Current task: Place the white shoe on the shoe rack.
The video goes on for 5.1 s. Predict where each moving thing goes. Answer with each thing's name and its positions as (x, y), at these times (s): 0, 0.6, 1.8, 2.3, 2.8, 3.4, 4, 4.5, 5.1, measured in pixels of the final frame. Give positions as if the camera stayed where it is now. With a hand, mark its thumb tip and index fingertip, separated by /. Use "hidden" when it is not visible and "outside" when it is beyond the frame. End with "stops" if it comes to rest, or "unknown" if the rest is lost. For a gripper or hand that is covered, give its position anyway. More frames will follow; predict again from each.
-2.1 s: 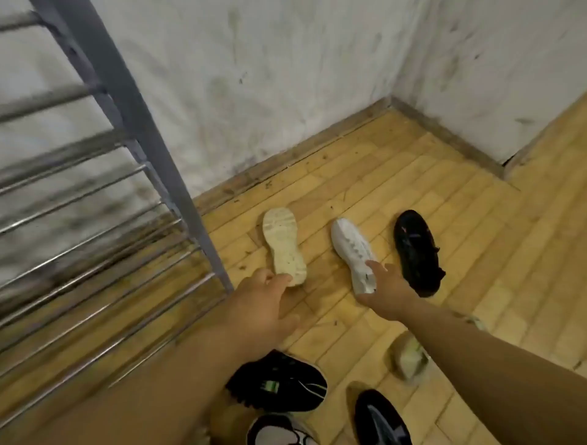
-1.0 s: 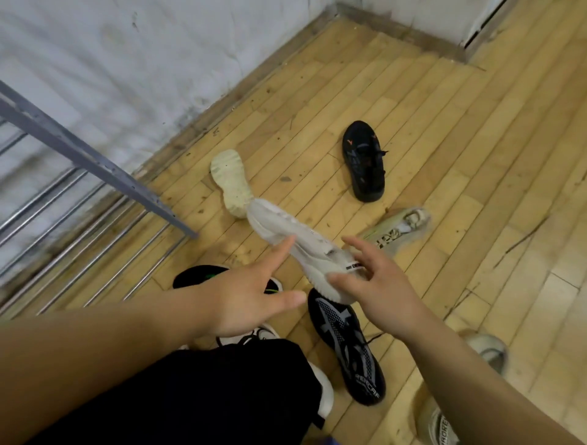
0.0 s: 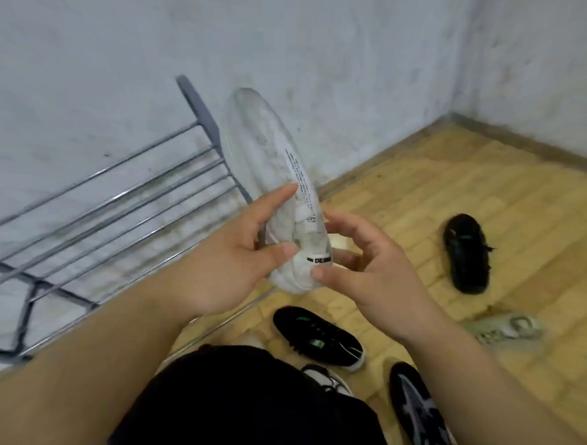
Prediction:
white sneaker: (278, 188) (57, 322) (164, 426) (146, 436) (97, 427) outside (63, 169) (91, 195) (92, 197)
left hand: (292, 250)/(300, 191) outside outside outside outside outside outside outside outside
right hand: (316, 278)/(319, 223) (30, 411)/(8, 360) outside/(144, 431) outside/(116, 436) outside/(49, 437) outside (12, 227)/(8, 187) (20, 248)/(35, 203) (22, 250)/(38, 204)

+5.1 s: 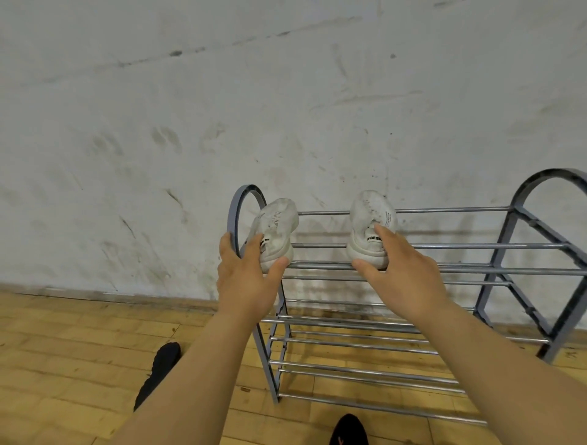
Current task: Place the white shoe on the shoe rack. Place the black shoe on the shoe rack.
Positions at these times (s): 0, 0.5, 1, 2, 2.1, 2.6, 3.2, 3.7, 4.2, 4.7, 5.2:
white sneaker: (371, 228) (320, 232) (314, 233) (319, 245) stops
black shoe with orange marks: (349, 431) (349, 431) (349, 431) (349, 431) (349, 431) outside outside outside outside outside outside
left hand: (284, 256)/(261, 232) (264, 259)/(257, 234) (265, 261)/(256, 233) outside/(255, 444) outside outside outside outside outside/(224, 428) outside outside
right hand: (356, 258)/(376, 225) (302, 262)/(322, 229) (298, 263)/(319, 227) outside/(335, 439) outside outside outside outside outside outside outside

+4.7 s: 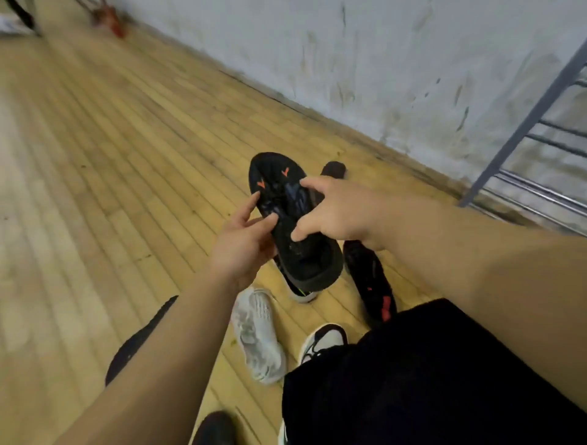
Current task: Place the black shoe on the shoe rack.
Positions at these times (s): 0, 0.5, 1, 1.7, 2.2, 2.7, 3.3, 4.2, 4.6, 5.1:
black shoe with orange marks: (294, 220) (234, 320) (237, 314) (255, 313) (307, 239) (384, 238) (377, 243) outside outside outside
black shoe with red heel stripe: (216, 429) (216, 429) outside (202, 399) (213, 402) hidden hidden hidden hidden hidden
black shoe with gray pattern: (334, 171) (334, 171) (334, 171) (334, 171) (334, 171) (334, 171) (319, 205) (517, 258) hidden hidden
left hand: (274, 219)/(262, 195) (208, 349)/(203, 339) (200, 393)/(188, 366) (224, 436)/(196, 387) (233, 323)/(226, 331) (331, 223)/(334, 205) (324, 237)/(314, 223) outside outside outside
right hand: (290, 237)/(300, 181) (230, 334)/(226, 284) (237, 328)/(231, 280) (258, 326)/(246, 281) (315, 249)/(298, 216) (379, 249)/(392, 230) (376, 256)/(385, 234) outside outside outside

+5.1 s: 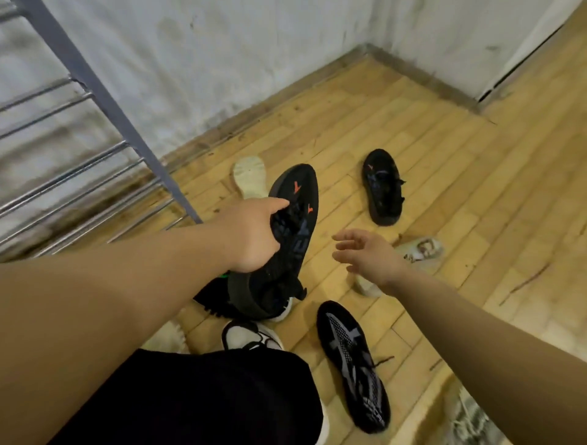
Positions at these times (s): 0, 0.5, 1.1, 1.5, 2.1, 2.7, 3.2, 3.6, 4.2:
black shoe with orange marks: (280, 240) (287, 220) (262, 227) (246, 225) (165, 131) outside outside outside outside
black shoe with orange marks: (382, 186) (382, 181) (378, 223) (348, 225) (263, 105) hidden hidden hidden outside
left hand: (277, 240)/(287, 195) (291, 206)/(299, 168) (269, 216)/(275, 180) (248, 213)/(255, 177) (118, 119)/(99, 27) unknown
right hand: (333, 253)/(331, 238) (373, 234)/(375, 210) (329, 252)/(346, 230) (336, 274)/(327, 257) (238, 198)/(238, 157) outside unknown

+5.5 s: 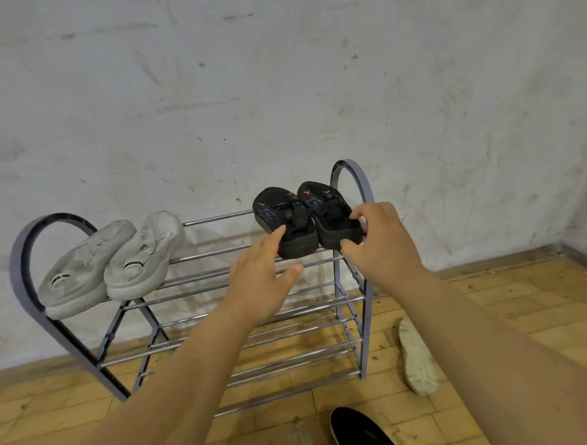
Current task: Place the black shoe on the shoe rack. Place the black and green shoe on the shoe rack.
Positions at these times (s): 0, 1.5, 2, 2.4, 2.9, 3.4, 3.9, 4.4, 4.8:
black and green sneaker: (360, 428) (306, 420) outside outside outside outside outside outside (113, 313)
left hand: (297, 261)/(283, 226) outside/(275, 395) outside/(59, 428) outside outside outside outside outside outside
right hand: (345, 240)/(351, 218) (303, 398)/(285, 375) (99, 419)/(81, 373) (32, 443)/outside outside outside outside outside (150, 324)/(120, 295)

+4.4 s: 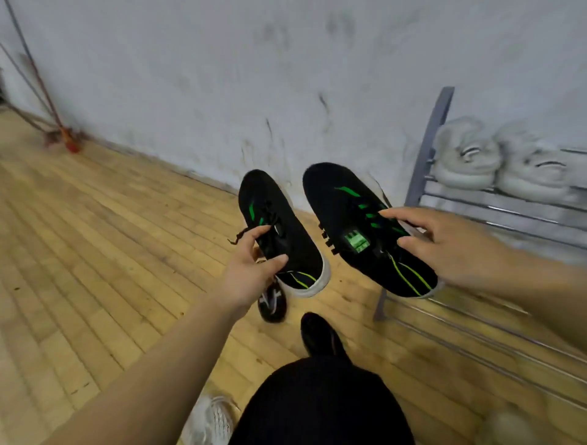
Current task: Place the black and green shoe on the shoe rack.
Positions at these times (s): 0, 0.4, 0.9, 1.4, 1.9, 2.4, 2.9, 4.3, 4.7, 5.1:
black and green sneaker: (370, 230) outside outside outside outside outside outside outside outside outside
black and green sneaker: (282, 233) (522, 152) outside (544, 350) (559, 270) (559, 255) (561, 256) outside outside outside
left hand: (286, 258)/(273, 229) (502, 200)/(471, 135) (560, 292)/(561, 222) (540, 355)/(526, 310) (552, 281)/(536, 249) (580, 297)/(554, 249) (565, 312)/(543, 255) outside outside outside
right hand: (396, 235)/(375, 209) outside outside outside outside outside outside outside outside outside

